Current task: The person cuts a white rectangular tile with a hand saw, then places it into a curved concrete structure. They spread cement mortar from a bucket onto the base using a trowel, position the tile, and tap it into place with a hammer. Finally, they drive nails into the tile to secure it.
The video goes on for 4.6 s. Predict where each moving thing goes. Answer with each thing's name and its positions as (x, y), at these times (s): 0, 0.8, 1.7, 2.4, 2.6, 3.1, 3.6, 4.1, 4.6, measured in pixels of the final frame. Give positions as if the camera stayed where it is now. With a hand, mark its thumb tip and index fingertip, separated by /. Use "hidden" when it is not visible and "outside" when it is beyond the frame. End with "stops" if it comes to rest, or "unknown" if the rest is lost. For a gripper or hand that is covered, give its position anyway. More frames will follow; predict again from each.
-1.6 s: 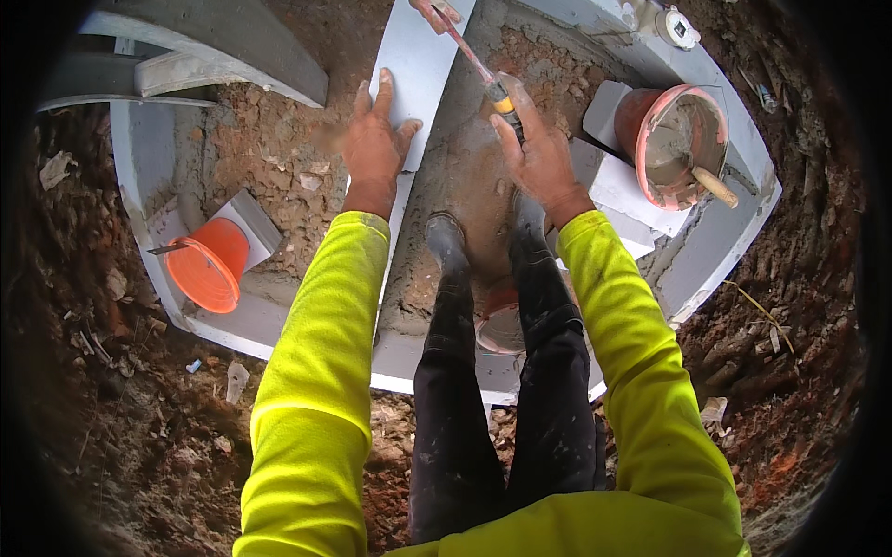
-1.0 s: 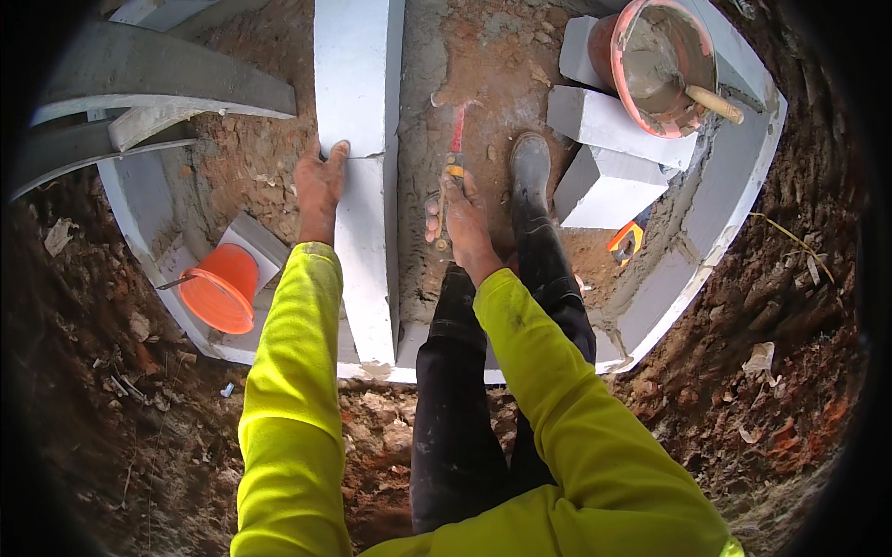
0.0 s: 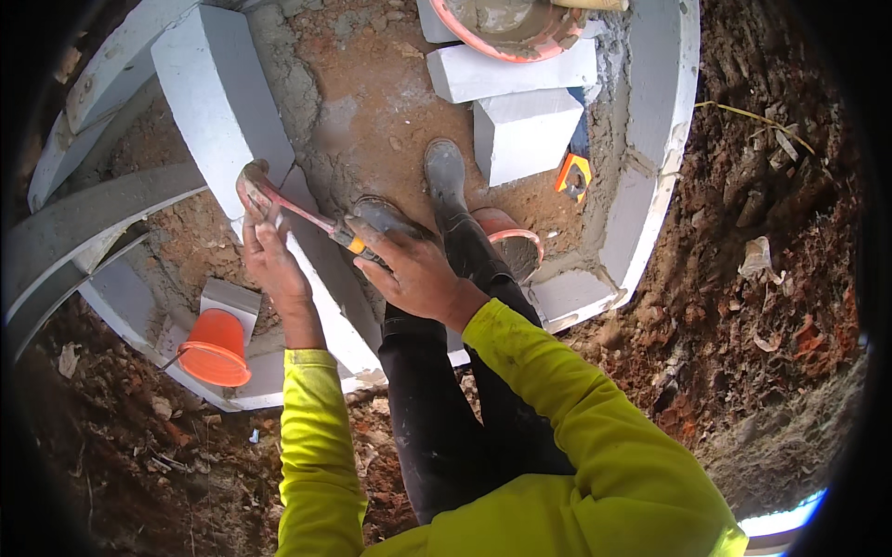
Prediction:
red-handled claw hammer: (328, 227) (366, 291) (543, 191) (465, 146) (475, 144) (482, 101) (473, 121) (465, 81) (472, 55)
bright orange tool bucket: (215, 348) (215, 348) (215, 348) (215, 348) (215, 348) (216, 354) (200, 332) (221, 260) (219, 263)
metal try square with red stock: (173, 361) (173, 361) (173, 361) (173, 361) (173, 361) (173, 361) (173, 361) (173, 361) (187, 306)
left hand: (265, 222)/(260, 202) (374, 272)/(384, 268) (254, 377)/(249, 377) (226, 327)/(222, 328) (225, 328)/(221, 328) (205, 340)/(206, 337) (244, 336)/(234, 333) (243, 263)/(225, 252) (191, 297)/(187, 289)
right hand: (360, 268)/(352, 219) (590, 221)/(592, 196) (576, 240)/(587, 234) (484, 197)/(489, 179) (492, 192)/(493, 181) (504, 161)/(506, 139) (487, 182)/(495, 158) (471, 141)/(480, 119) (465, 109)/(476, 85)

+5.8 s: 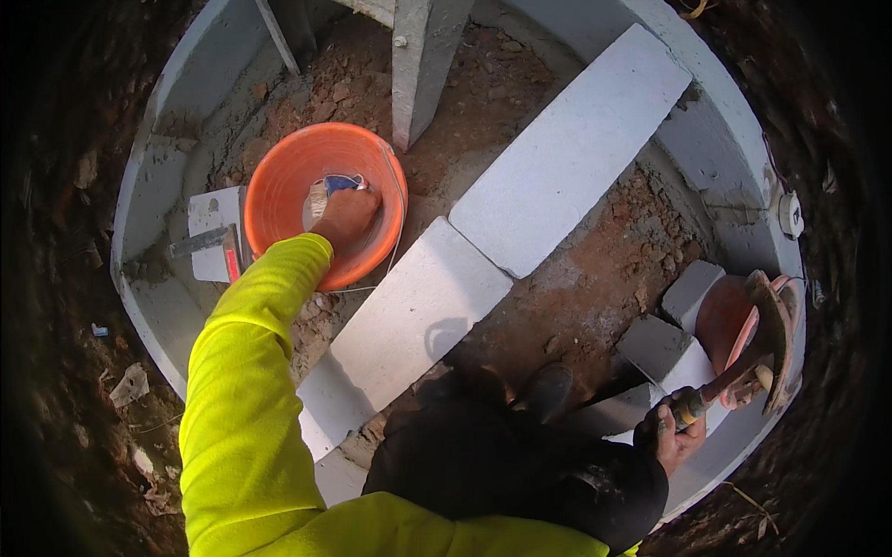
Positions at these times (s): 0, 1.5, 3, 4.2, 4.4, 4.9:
red-handled claw hammer: (718, 386) (678, 336) (673, 286) (596, 310) (617, 297) (606, 300)
steel nail: hidden (541, 218) (551, 221) (517, 261) stops
steel nail: hidden hidden hidden (470, 281) (461, 261) (422, 221)
left hand: (367, 211)/(369, 203) (521, 213)/(522, 206) (520, 223)/(525, 206) (442, 265)/(443, 258) (429, 253)/(429, 242) (417, 223)/(421, 219)
right hand: (661, 409)/(674, 397) (648, 391)/(671, 348) (644, 358)/(663, 286) (610, 369)/(620, 301) (613, 361)/(627, 295) (593, 368)/(607, 305)

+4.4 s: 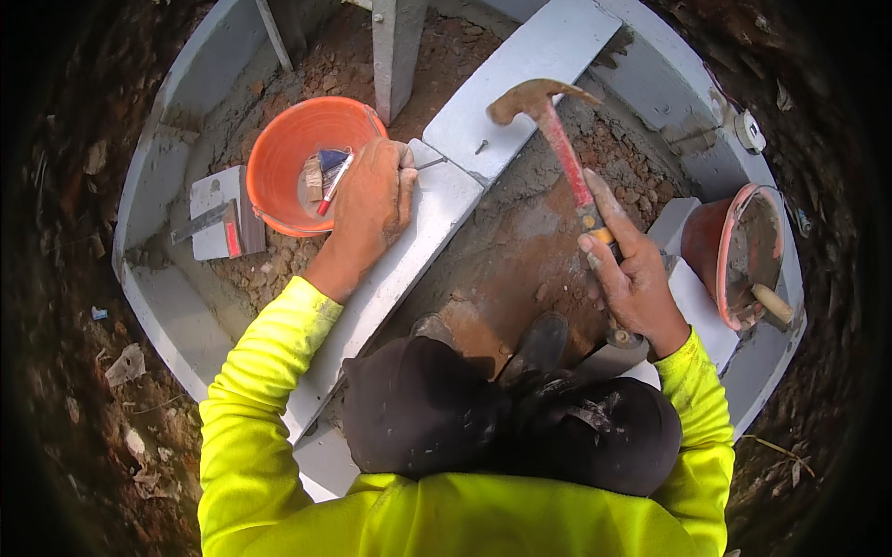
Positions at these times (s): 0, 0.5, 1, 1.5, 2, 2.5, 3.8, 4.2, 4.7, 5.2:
red-handled claw hammer: (576, 181) (567, 187) (577, 177) (572, 139) (564, 144) (582, 130) (566, 146) (532, 176) (523, 174) (564, 185)
steel nail: (432, 163) (396, 126) (453, 110) (461, 109) (467, 116) (462, 130) (462, 130) hidden hidden hidden
left hand: (408, 173)/(406, 159) (395, 142)/(398, 139) (445, 117)/(446, 118) (452, 119)/(453, 115) (455, 123)/(454, 117) (447, 125)/(445, 109) (428, 127)/(431, 123) (426, 126)/(431, 124) (313, 168)/(315, 170) (355, 183)/(356, 178)
right hand: (587, 242)/(586, 181) (571, 257)/(570, 193) (590, 242)/(594, 178) (603, 198)/(597, 130) (599, 193)/(592, 129) (603, 187)/(595, 135) (572, 214)/(566, 156) (564, 235)/(552, 170) (563, 236)/(544, 179) (589, 255)/(585, 194)

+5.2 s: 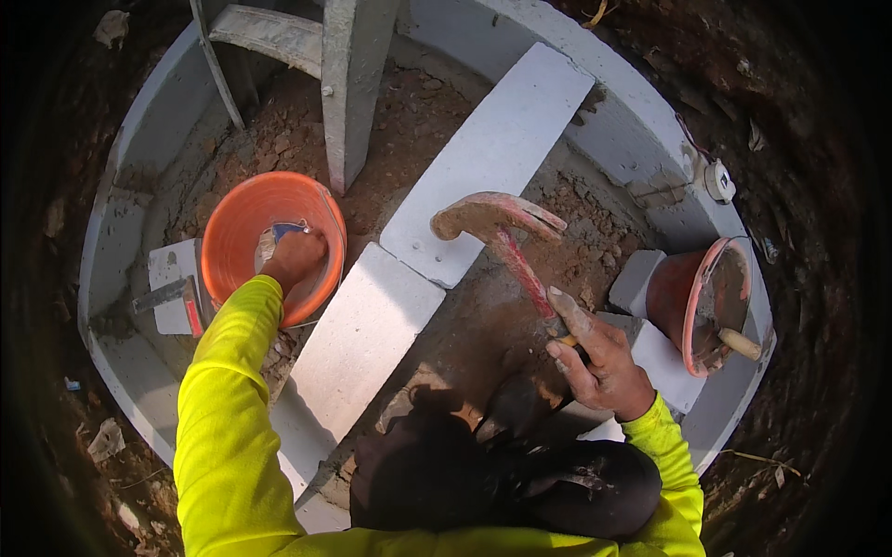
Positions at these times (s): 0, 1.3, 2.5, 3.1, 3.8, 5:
red-handled claw hammer: (532, 285) (632, 188) (596, 140) (589, 146) (586, 132) (618, 124)
left hand: (315, 252)/(316, 246) (557, 80)/(563, 73) (553, 80)/(562, 81) (543, 81)/(539, 61) (514, 104)/(499, 86) (518, 105)/(493, 85)
right hand: (556, 354)/(553, 296) (624, 237)/(647, 192) (605, 192)/(616, 151) (603, 194)/(611, 159) (602, 182)/(607, 146) (619, 157)/(624, 134)

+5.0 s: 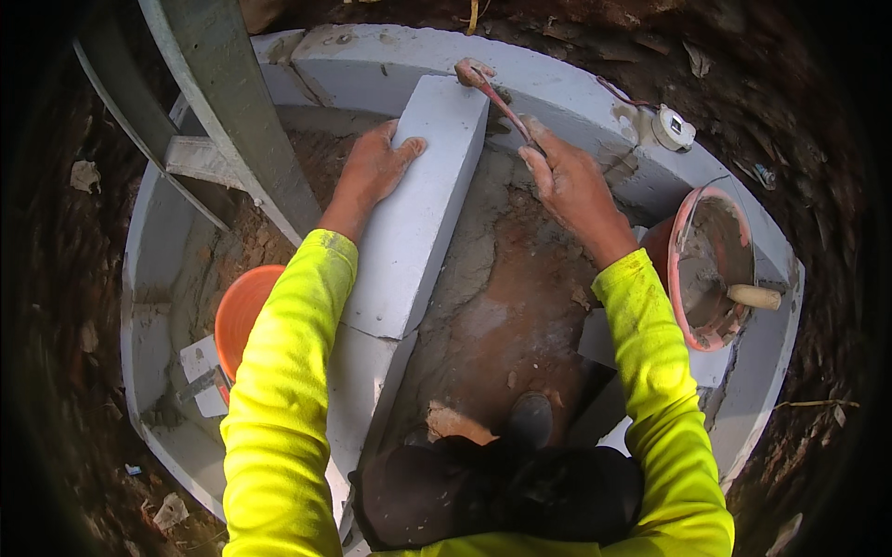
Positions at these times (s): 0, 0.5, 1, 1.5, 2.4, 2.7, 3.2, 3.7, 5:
red-handled claw hammer: (513, 117) (582, 213) (590, 230) (582, 237) (555, 202) (468, 144) (458, 124) (456, 128) (449, 126)
small blue paintbrush: hidden (264, 329) (281, 317) stops
steel nail: hidden hidden hidden hidden (408, 79) (424, 90) (426, 89) hidden (425, 88)
left hand: (417, 142)/(395, 130) (256, 322)/(258, 321) (305, 322)/(305, 323) (262, 327)/(264, 322) (421, 85)/(417, 78) (420, 94)/(419, 88) (419, 94)/(420, 92) (421, 98)/(422, 88) (413, 123)/(416, 99)
right hand: (525, 150)/(527, 122) (579, 254)/(567, 231) (576, 280)/(569, 252) (572, 276)/(567, 254) (557, 242)/(561, 212) (502, 191)/(500, 147) (493, 168)/(488, 131) (501, 169)/(491, 131) (496, 159)/(489, 127)

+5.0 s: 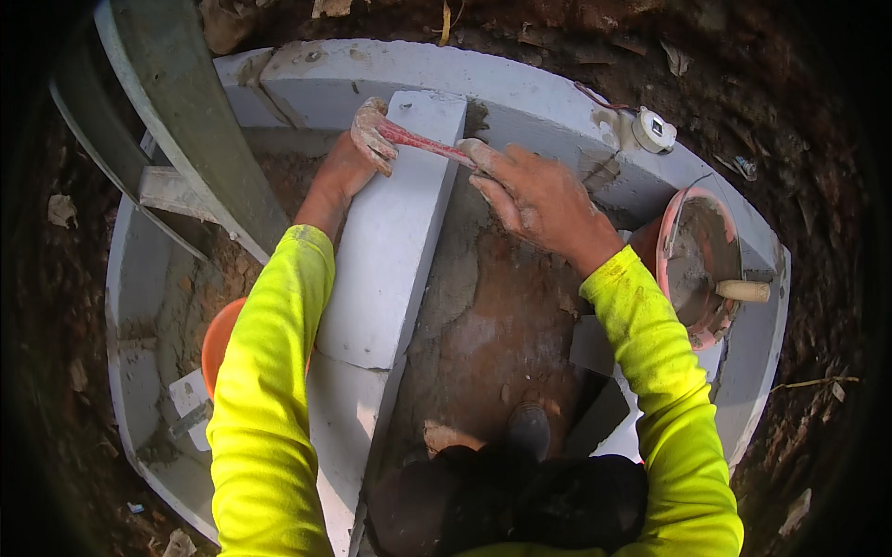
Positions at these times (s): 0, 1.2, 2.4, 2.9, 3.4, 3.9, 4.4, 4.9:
red-handled claw hammer: (435, 146) (450, 108) (246, 353) (244, 361) (227, 372) stops
wooden-handled trowel: (718, 288) (718, 288) (718, 288) (729, 284) (736, 300) (474, 149) (738, 309) (717, 326)
left hand: (395, 142)/(396, 116) (399, 145)/(383, 116) (237, 360)/(232, 359) (241, 358)/(234, 339) outside/(350, 544) outside outside outside
right hand: (485, 179)/(476, 145) (486, 149)/(482, 121) (675, 285)/(674, 253) (726, 310)/(723, 278) (750, 337)/(753, 339) (487, 178)/(489, 199) (733, 343)/(735, 332) (744, 357)/(732, 359)

